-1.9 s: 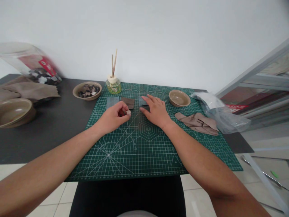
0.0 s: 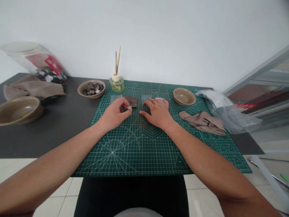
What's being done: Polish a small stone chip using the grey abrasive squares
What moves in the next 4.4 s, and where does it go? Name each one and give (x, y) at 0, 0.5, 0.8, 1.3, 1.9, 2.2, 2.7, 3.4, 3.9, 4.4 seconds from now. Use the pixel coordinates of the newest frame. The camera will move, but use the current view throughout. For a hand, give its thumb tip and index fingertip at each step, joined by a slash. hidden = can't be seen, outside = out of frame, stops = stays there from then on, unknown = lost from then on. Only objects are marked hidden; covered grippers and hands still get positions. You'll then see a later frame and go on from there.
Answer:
small stone chip: (130, 108) (129, 108) (130, 108) (130, 109) (130, 108) (130, 107) (127, 104) (127, 104) (132, 99) (138, 105)
blue-grey abrasive square with pale reverse: (146, 98) (146, 98) (146, 98) (146, 98) (146, 98) (146, 98) (140, 107) (133, 119) (136, 114) (147, 105)
left hand: (131, 110)/(128, 109) (131, 108)/(128, 109) (131, 109)/(129, 110) (132, 110)/(129, 110) (132, 110)/(129, 110) (131, 109)/(129, 109) (130, 108)/(126, 105) (130, 109)/(125, 103) (133, 103)/(133, 97) (140, 108)/(138, 104)
right hand: (140, 111)/(143, 104) (139, 111)/(141, 102) (139, 110)/(142, 102) (142, 108)/(143, 98) (143, 104)/(143, 93) (143, 103)/(143, 93) (141, 108)/(141, 109) (140, 119)/(136, 122) (145, 115)/(136, 113) (147, 105)/(149, 99)

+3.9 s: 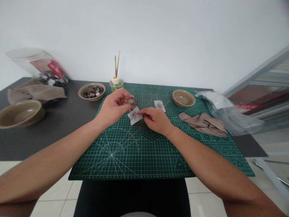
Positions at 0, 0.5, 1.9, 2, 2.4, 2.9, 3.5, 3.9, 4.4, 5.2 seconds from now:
small stone chip: (131, 101) (137, 106) (138, 108) (138, 108) (136, 110) (137, 111) (139, 112) (138, 112) (137, 112) hidden
blue-grey abrasive square with pale reverse: (135, 116) (146, 107) (146, 110) (146, 110) (144, 113) (149, 108) (147, 111) (145, 113) (145, 112) (143, 115)
left hand: (132, 105)/(132, 99) (139, 109)/(137, 105) (139, 111)/(134, 107) (139, 111)/(134, 108) (134, 109)/(133, 104) (132, 109)/(129, 98) (138, 114)/(137, 108) (142, 116)/(137, 112) (138, 115)/(136, 112) (139, 116)/(136, 114)
right hand: (145, 117)/(135, 114) (146, 106)/(148, 101) (144, 109)/(139, 109) (145, 109)/(139, 108) (143, 112)/(138, 111) (146, 108)/(143, 107) (147, 110)/(142, 112) (142, 113)/(138, 112) (142, 111)/(137, 110) (140, 114)/(136, 113)

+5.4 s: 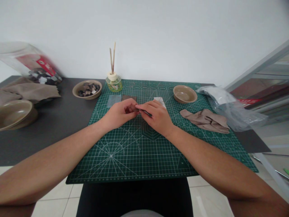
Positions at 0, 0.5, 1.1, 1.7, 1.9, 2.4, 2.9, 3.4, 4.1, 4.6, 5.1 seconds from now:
blue-grey abrasive square with pale reverse: (144, 112) (127, 92) (112, 82) (118, 87) (117, 92) (128, 101) (130, 97) stops
brown-grey abrasive square: (130, 98) (130, 98) (130, 98) (129, 100) (133, 100) (138, 103) (138, 98) (141, 105) (141, 108) (136, 109) (137, 108)
left hand: (139, 114)/(137, 111) (124, 96)/(120, 99) (112, 88)/(108, 91) (115, 92)/(113, 94) (117, 96)/(115, 98) (123, 105)/(122, 106) (131, 102)/(133, 100) (135, 106)/(134, 107) (136, 108)/(131, 105) (132, 109)/(130, 109) (134, 109)/(131, 108)
right hand: (141, 111)/(134, 109) (143, 109)/(142, 99) (131, 113)/(131, 96) (127, 108)/(128, 89) (131, 107)/(132, 90) (141, 106)/(139, 108) (143, 98)/(141, 97) (138, 108)/(136, 106) (141, 109)/(130, 102) (141, 110)/(129, 102) (143, 111)/(131, 101)

